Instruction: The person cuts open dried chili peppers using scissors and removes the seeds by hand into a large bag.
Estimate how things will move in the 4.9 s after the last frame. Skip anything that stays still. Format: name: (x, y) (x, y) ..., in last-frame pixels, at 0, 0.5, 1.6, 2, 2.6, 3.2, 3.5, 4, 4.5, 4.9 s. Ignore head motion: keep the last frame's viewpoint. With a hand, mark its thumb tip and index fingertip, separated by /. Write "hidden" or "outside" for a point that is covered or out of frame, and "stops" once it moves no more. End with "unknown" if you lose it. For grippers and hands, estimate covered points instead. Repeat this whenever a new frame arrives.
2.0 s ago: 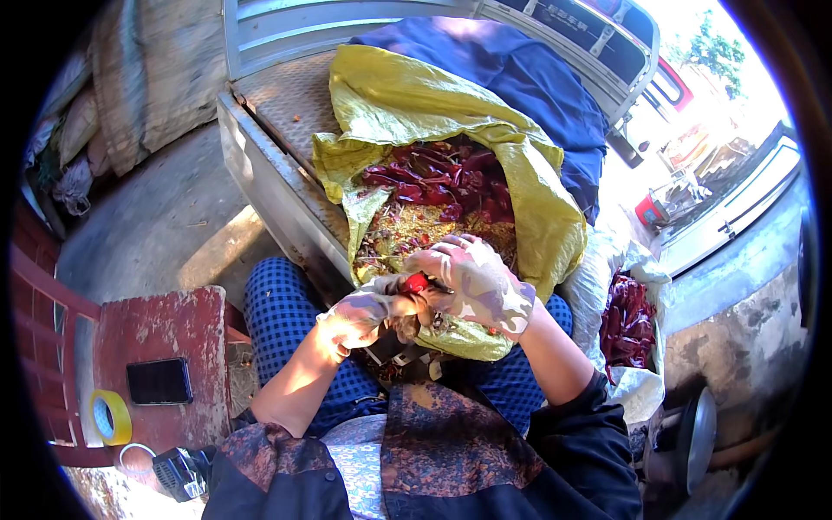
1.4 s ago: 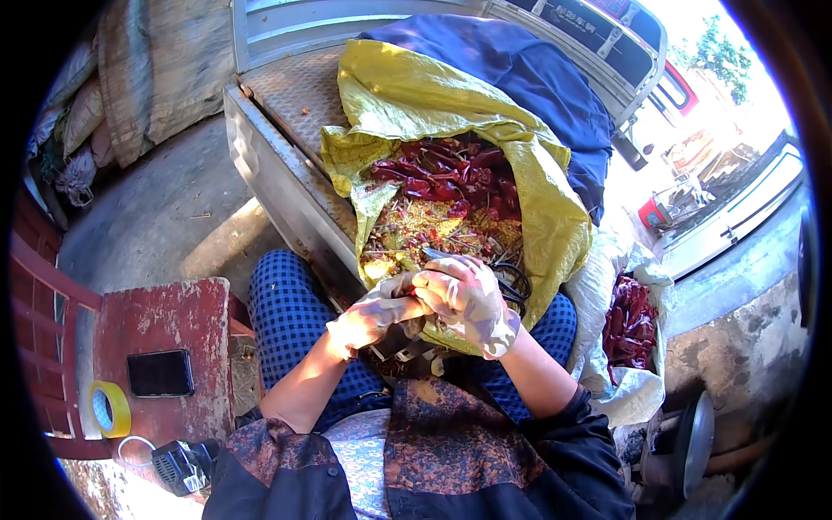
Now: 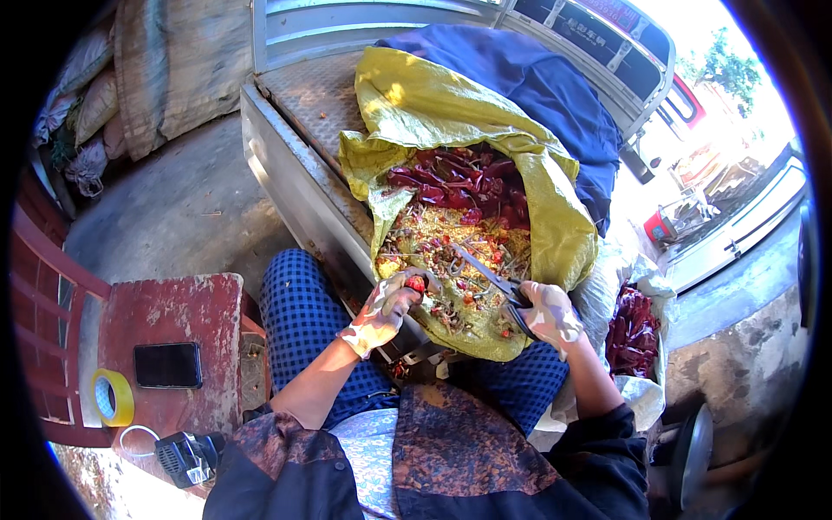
black-handled scissors: (501, 285) (481, 312) (500, 271) stops
handful of dried red chilies: (413, 283) (414, 288) (391, 268) (386, 275) (403, 270) (399, 280) (403, 281) (408, 288) (398, 277) (401, 278)
left hand: (404, 298)/(418, 280) (402, 290)/(417, 284) (397, 286)/(405, 273) (403, 281)/(408, 277) (410, 272)/(420, 253) (415, 302)/(423, 285) (412, 303)/(418, 282) (414, 308)/(417, 295) (409, 293)/(410, 291) (410, 297)/(413, 282)
right hand: (514, 311)/(520, 298) (496, 342)/(511, 317) (504, 266)/(509, 250) (420, 199)/(416, 178) (449, 248)/(441, 237) (427, 285)/(415, 275) (427, 268)/(419, 265) (433, 267)/(423, 272) (443, 278)/(440, 256) (462, 299)/(455, 281)

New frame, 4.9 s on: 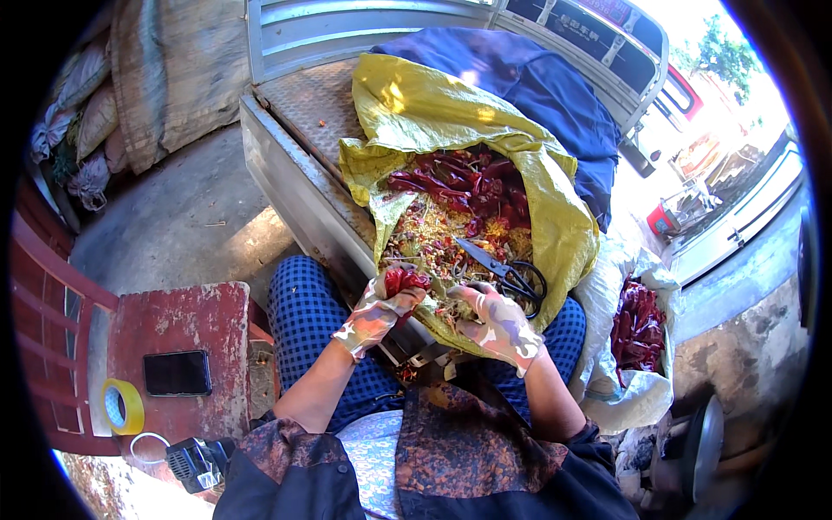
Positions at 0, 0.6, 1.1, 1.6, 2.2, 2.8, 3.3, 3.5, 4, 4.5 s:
handful of dried red chilies: (404, 281) (409, 297) (406, 286) (392, 280) (385, 278) (410, 270) (410, 276) (412, 275) (413, 272) (412, 279)
left hand: (414, 299)/(417, 284) (401, 297)/(424, 295) (413, 305)/(421, 297) (396, 292)/(401, 296) (401, 293)/(408, 277) (420, 285)/(428, 276) (421, 292)/(426, 286) (420, 288)/(423, 292) (418, 283)/(418, 289) (426, 282)/(431, 289)
right hand: (465, 299)/(458, 282) (429, 298)/(423, 284) (439, 268)/(432, 275) (461, 276)/(450, 278) (486, 224)/(479, 210) (454, 290)/(436, 251) (441, 280)/(437, 283) (441, 276)/(437, 271) (444, 265)/(442, 266) (442, 279)/(438, 272)

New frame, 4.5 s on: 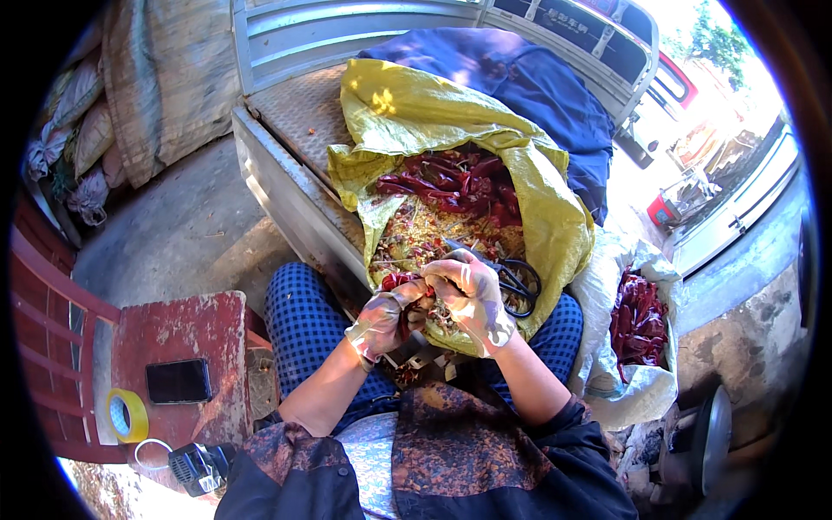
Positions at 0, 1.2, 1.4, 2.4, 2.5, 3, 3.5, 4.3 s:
handful of dried red chilies: (402, 282) (376, 275) (373, 275) (405, 275) (407, 273) (460, 269) hidden hidden
left hand: (416, 285)/(423, 291) (380, 273)/(391, 274) (379, 269)/(392, 270) (411, 270)/(426, 269) (403, 273)/(419, 268) (458, 277)/(482, 269) (471, 286)/(492, 279) (458, 300)/(484, 302)
right hand: (432, 281)/(427, 274) (450, 190)/(445, 189) (463, 187)/(457, 184) (418, 300)/(431, 259) (415, 301)/(429, 258) (472, 297)/(479, 247) (652, 311)/(661, 306) (627, 381)/(629, 378)

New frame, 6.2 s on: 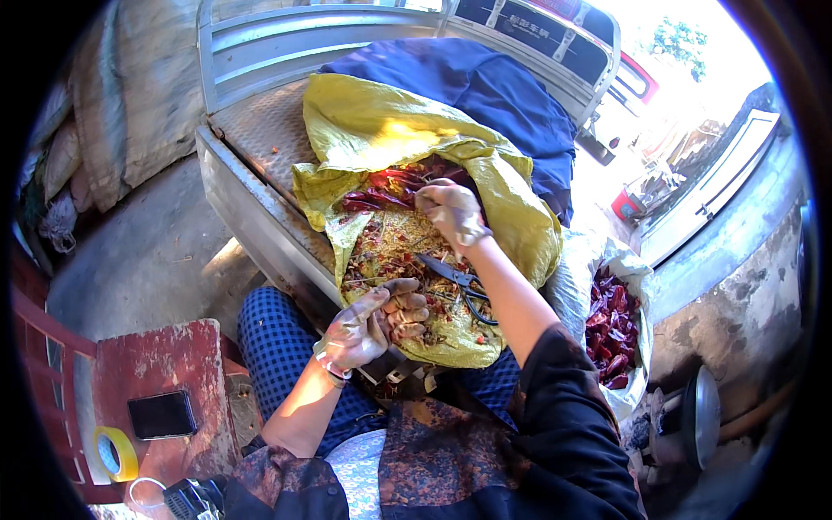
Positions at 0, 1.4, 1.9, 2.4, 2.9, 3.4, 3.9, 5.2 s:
handful of dried red chilies: hidden (396, 286) (358, 283) (359, 291) (380, 315) (380, 336) (383, 339) (376, 306)
left hand: (382, 293)/(410, 284) (398, 303)/(406, 301) (361, 287)/(366, 295) (363, 291)/(373, 287) (383, 335)/(400, 311) (391, 353)/(395, 346) (393, 354)/(395, 342) (388, 322)/(393, 302)
right hand: (429, 189)/(427, 185) (408, 265)/(405, 275) (443, 254)/(435, 238) (480, 207)/(472, 200) (400, 318)/(392, 306) (403, 326)/(401, 324) (409, 321)/(405, 321) (467, 263)/(465, 251)

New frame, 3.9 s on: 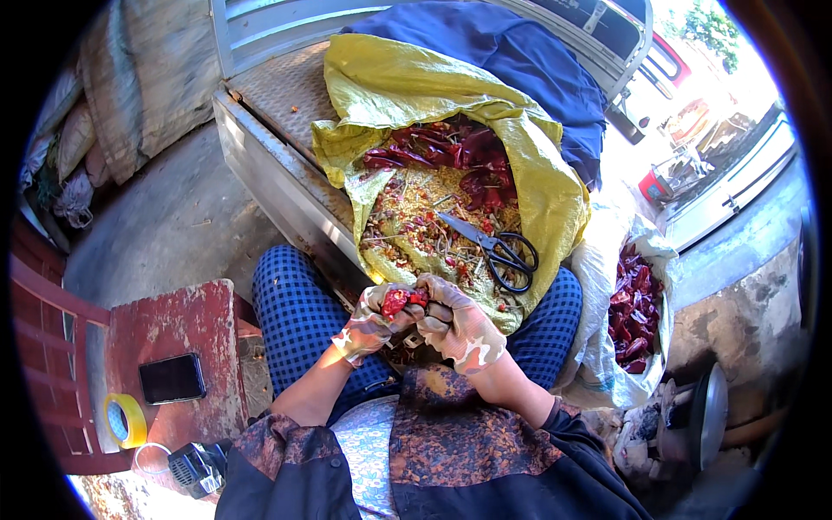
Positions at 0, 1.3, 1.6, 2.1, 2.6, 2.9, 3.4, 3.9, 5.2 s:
handful of dried red chilies: (400, 300) (394, 266) (409, 253) (401, 258) (403, 258) (401, 255) (394, 255) (400, 260) (388, 258)
left hand: (410, 317)/(412, 304) (406, 283)/(412, 262) (423, 259)/(431, 255) (415, 269)/(421, 264) (412, 272)/(419, 273) (406, 266)/(416, 267) (407, 257)/(417, 256) (416, 260)/(421, 263) (394, 260)/(405, 270)
right hand: (428, 283)/(424, 282) (491, 225)/(489, 213) (443, 259)/(438, 243) (430, 261)/(423, 239) (435, 250)/(428, 249) (439, 241)/(431, 242) (433, 245)/(423, 233) (430, 254)/(424, 247) (444, 263)/(438, 250)

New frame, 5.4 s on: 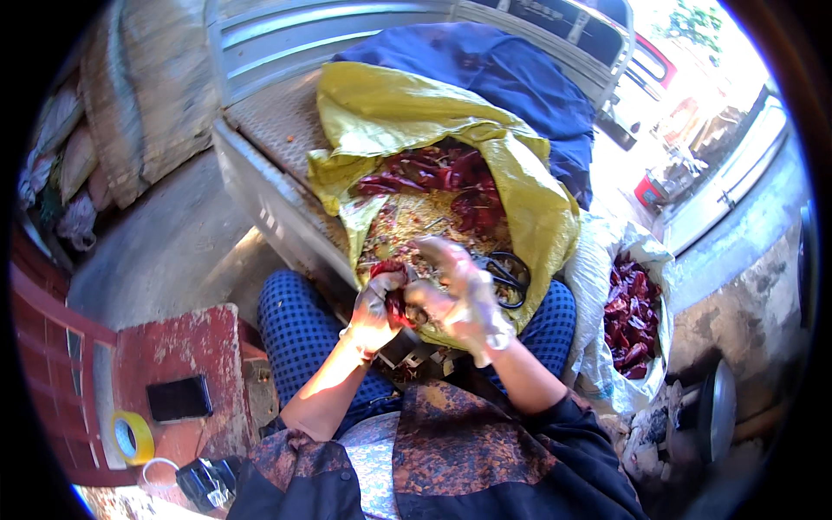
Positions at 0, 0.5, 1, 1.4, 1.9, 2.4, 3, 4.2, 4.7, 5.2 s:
handful of dried red chilies: (391, 283) (539, 278) hidden hidden hidden hidden hidden hidden hidden hidden
handful of dried red chilies: hidden hidden hidden (470, 218) (420, 251) (416, 275) (389, 279) hidden (413, 313) (392, 301)
left hand: (392, 289)/(408, 289) (457, 266)/(513, 286) (457, 284)/(485, 273) (413, 282)/(423, 260) (420, 278)/(401, 228) (414, 278)/(419, 264) (384, 276)/(395, 276) (424, 327)/(432, 296) (426, 327)/(431, 310) (412, 304)/(413, 307)
right hand: (411, 296)/(417, 248) (527, 281)/(540, 249) (523, 236)/(531, 221) (479, 195)/(477, 191) (442, 264)/(443, 257) (438, 279)/(433, 269) (444, 269)/(431, 265) (422, 325)/(406, 307) (426, 294)/(420, 292) (434, 287)/(427, 281)

